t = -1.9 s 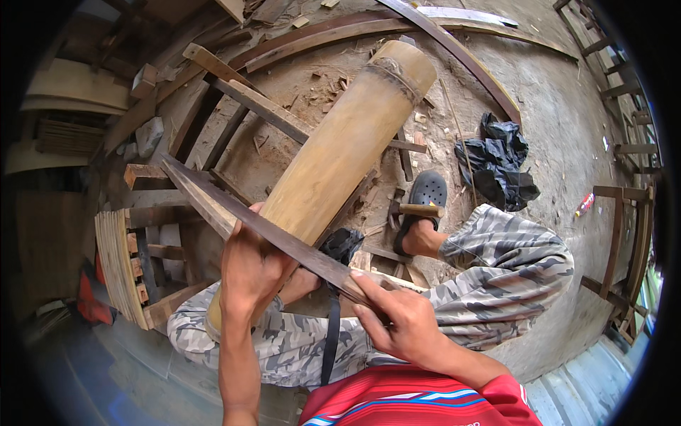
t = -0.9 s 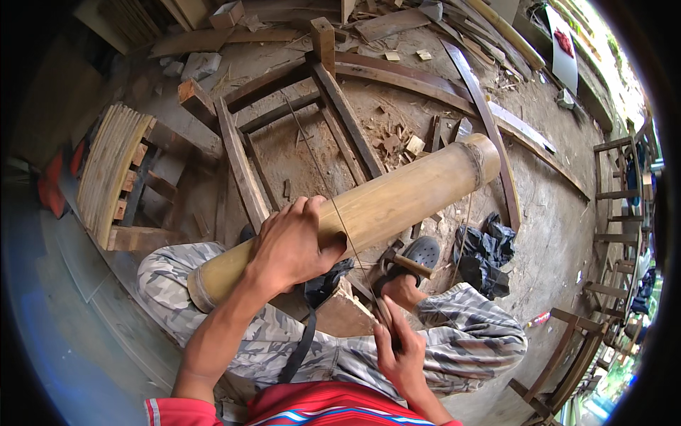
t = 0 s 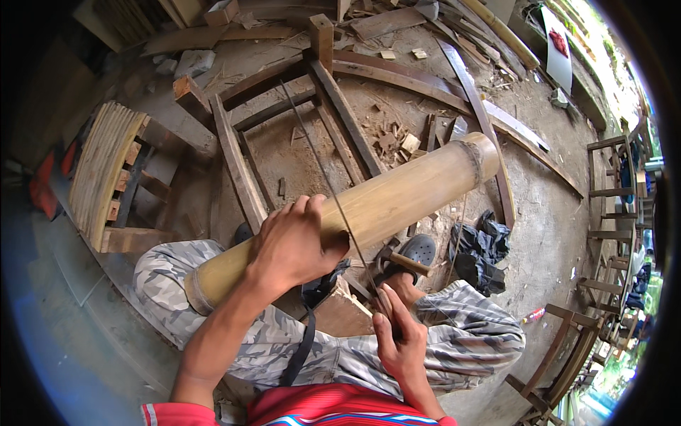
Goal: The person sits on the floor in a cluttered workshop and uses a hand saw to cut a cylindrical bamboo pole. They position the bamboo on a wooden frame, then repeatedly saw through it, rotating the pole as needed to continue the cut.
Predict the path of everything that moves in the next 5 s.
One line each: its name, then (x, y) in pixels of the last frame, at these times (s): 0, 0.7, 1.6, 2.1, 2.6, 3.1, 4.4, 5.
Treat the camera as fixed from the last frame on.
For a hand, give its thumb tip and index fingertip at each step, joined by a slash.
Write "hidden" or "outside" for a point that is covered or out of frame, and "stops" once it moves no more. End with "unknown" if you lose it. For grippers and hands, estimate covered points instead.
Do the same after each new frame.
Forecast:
thick bamboo pole: (343, 220) (339, 221) (363, 213) (358, 220) (330, 256) (262, 276) (262, 276) (276, 237)
hand saw with wooden handle: (344, 218) (359, 261) (357, 276) (359, 276) (436, 210) (439, 199) (416, 176) (509, 215)
left hand: (341, 243)/(316, 202) (337, 245)/(313, 204) (336, 245)/(310, 210) (334, 241)/(313, 205) (281, 227)/(271, 190) (205, 295)/(208, 277) (230, 250)/(242, 244) (295, 262)/(273, 192)
right hand: (376, 321)/(387, 292) (389, 356)/(399, 329) (378, 344)/(390, 313) (382, 344)/(392, 315) (430, 280)/(444, 255) (436, 209)/(437, 211) (398, 202)/(401, 201) (469, 264)/(492, 240)

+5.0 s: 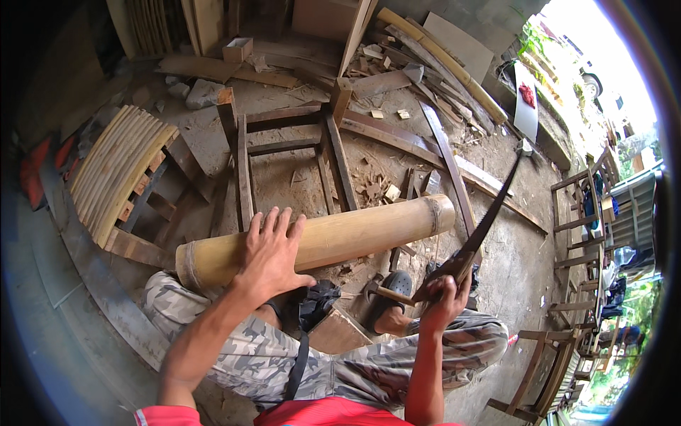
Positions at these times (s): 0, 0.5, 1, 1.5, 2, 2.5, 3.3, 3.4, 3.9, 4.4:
thick bamboo pole: (317, 241) (318, 234) (326, 236) (328, 240) (339, 237) (344, 235) (328, 237) (335, 236) (349, 234) (351, 234)
hand saw with wooden handle: (477, 236) (406, 229) (361, 246) (333, 299) (332, 308) (325, 291) (320, 257) (325, 287) (316, 287) (310, 283)
left hand: (309, 275)/(299, 214) (292, 277)/(307, 220) (306, 272)/(304, 219) (312, 239)/(295, 218) (304, 243)/(288, 214) (304, 243)/(290, 217) (312, 247)/(289, 223) (311, 249)/(290, 223) (301, 247)/(290, 219) (298, 249)/(285, 220)
right hand: (449, 276)/(465, 258) (395, 322)/(410, 293) (363, 345)/(380, 309) (330, 370)/(350, 326) (338, 371)/(356, 345) (341, 373)/(354, 343) (328, 337)/(344, 307) (339, 368)/(351, 341) (334, 371)/(348, 340) (335, 376)/(349, 344)

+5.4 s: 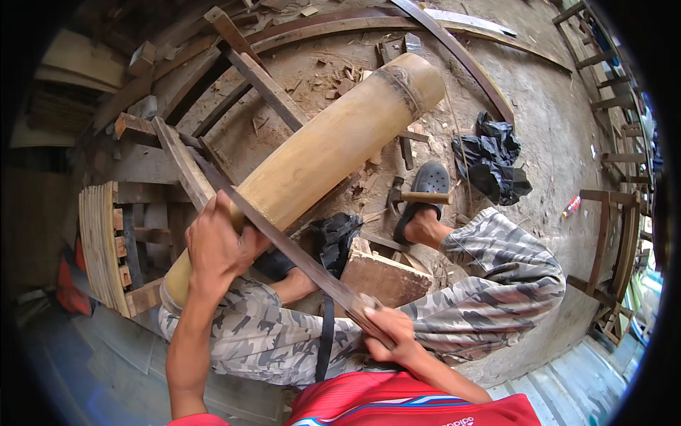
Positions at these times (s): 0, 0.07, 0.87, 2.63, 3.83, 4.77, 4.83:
thick bamboo pole: (300, 173) (301, 172) (295, 172) (277, 186) (274, 192) stops
hand saw with wooden handle: (289, 249) (283, 242) (284, 234) (275, 185) (296, 201) (280, 181) (301, 194)
left hand: (255, 221)/(231, 197) (254, 220)/(232, 196) (261, 217)/(232, 194) (283, 221)/(243, 189) (283, 218)/(240, 189) (278, 232)/(242, 183) (279, 231)/(242, 184)
right hand: (365, 332)/(358, 304) (359, 329)/(351, 299) (364, 324)/(356, 293) (327, 282)/(329, 240) (354, 291)/(350, 264) (340, 269)/(335, 239) (358, 289)/(354, 262)

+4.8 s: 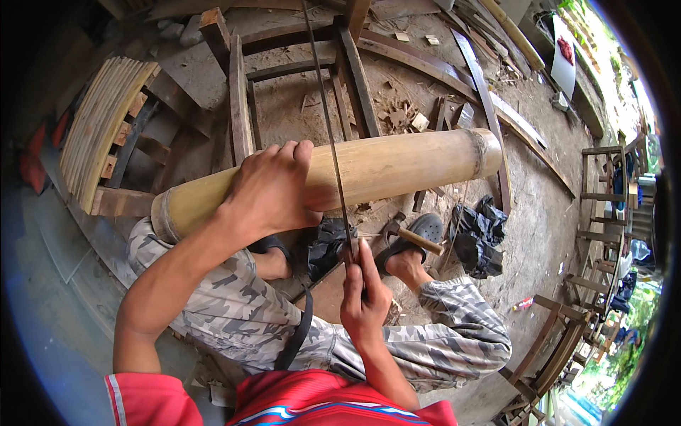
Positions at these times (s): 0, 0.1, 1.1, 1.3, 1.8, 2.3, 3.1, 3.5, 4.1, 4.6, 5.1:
thick bamboo pole: (328, 176) (329, 176) (340, 171) (349, 172) (354, 169) (353, 167) (359, 167) (361, 167) (361, 167) (342, 175) (333, 173)
hand saw with wooden handle: (336, 168) (342, 189) (320, 187) (321, 213) (314, 206) (313, 201) (314, 223) (301, 195) (342, 232) (404, 198) (382, 205)
left hand: (310, 212)/(303, 150) (311, 212)/(303, 151) (310, 214)/(296, 147) (305, 211)/(296, 147) (301, 207)/(293, 153) (300, 210)/(292, 151) (301, 207)/(290, 156) (305, 209)/(298, 156) (320, 218)/(301, 148) (336, 141)/(316, 107) (310, 165)/(286, 124)
right hand: (351, 272)/(360, 244) (353, 296)/(361, 271) (339, 285)/(352, 262) (343, 306)/(353, 283) (340, 297)/(351, 273) (342, 295)/(352, 270) (340, 303)/(354, 280) (333, 288)/(348, 264) (350, 291)/(360, 268) (391, 293)/(395, 271) (379, 298)/(387, 277)

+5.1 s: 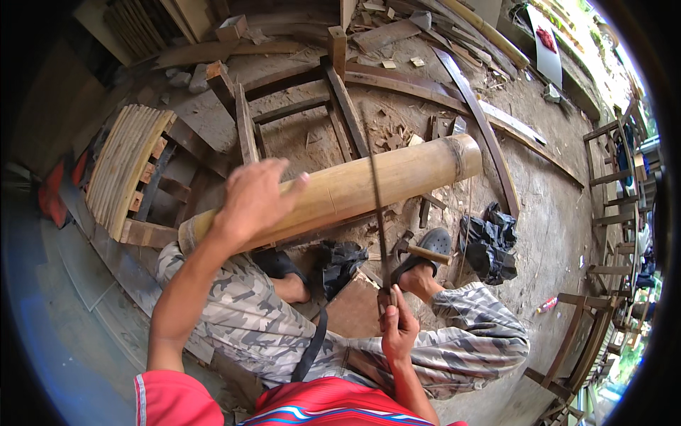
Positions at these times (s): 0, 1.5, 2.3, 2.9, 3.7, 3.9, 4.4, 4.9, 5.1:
thick bamboo pole: (330, 196) (349, 188) (356, 185) stops
hand saw with wooden handle: (380, 222) (316, 240) (302, 206) (320, 246) (301, 208) (313, 230) (304, 214) (306, 217) (308, 224)
left hand: (308, 191)/(286, 159) (301, 228)/(294, 175) (305, 227)/(303, 177) (304, 230)/(299, 177) (306, 228)/(303, 178) (307, 228)/(304, 177) (311, 228)/(306, 180) stops
right hand: (387, 307)/(393, 287) (351, 316)/(359, 293) (335, 282)/(348, 255) (351, 309)/(363, 286) (338, 289)/(349, 266) (348, 303)/(358, 280) (339, 287)/(349, 265) (344, 291)/(351, 271) (345, 295)/(355, 275)

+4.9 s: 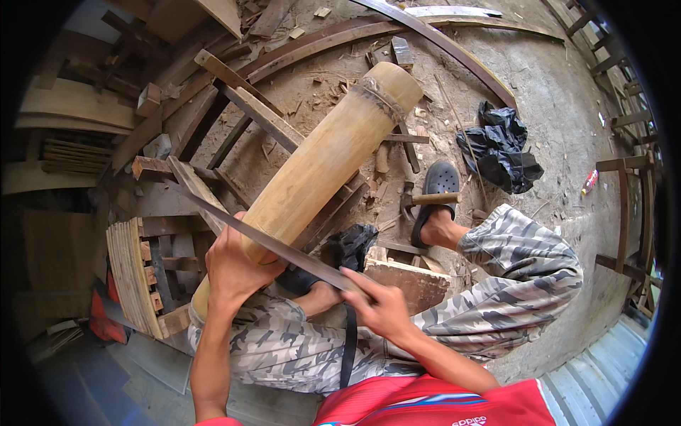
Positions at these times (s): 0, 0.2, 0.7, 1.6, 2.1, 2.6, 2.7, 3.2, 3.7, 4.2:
hand saw with wooden handle: (275, 246) (282, 250) (288, 253) (278, 248) (287, 249) (299, 255) (310, 259) (305, 257) (289, 251) (298, 255)
right hand: (345, 297)/(347, 271) (351, 299)/(352, 273) (358, 304)/(361, 276) (345, 296)/(349, 268) (354, 300)/(358, 273) (357, 302)/(360, 276) (366, 306)/(369, 282) (361, 304)/(365, 281) (347, 297)/(346, 277) (358, 298)/(364, 275)

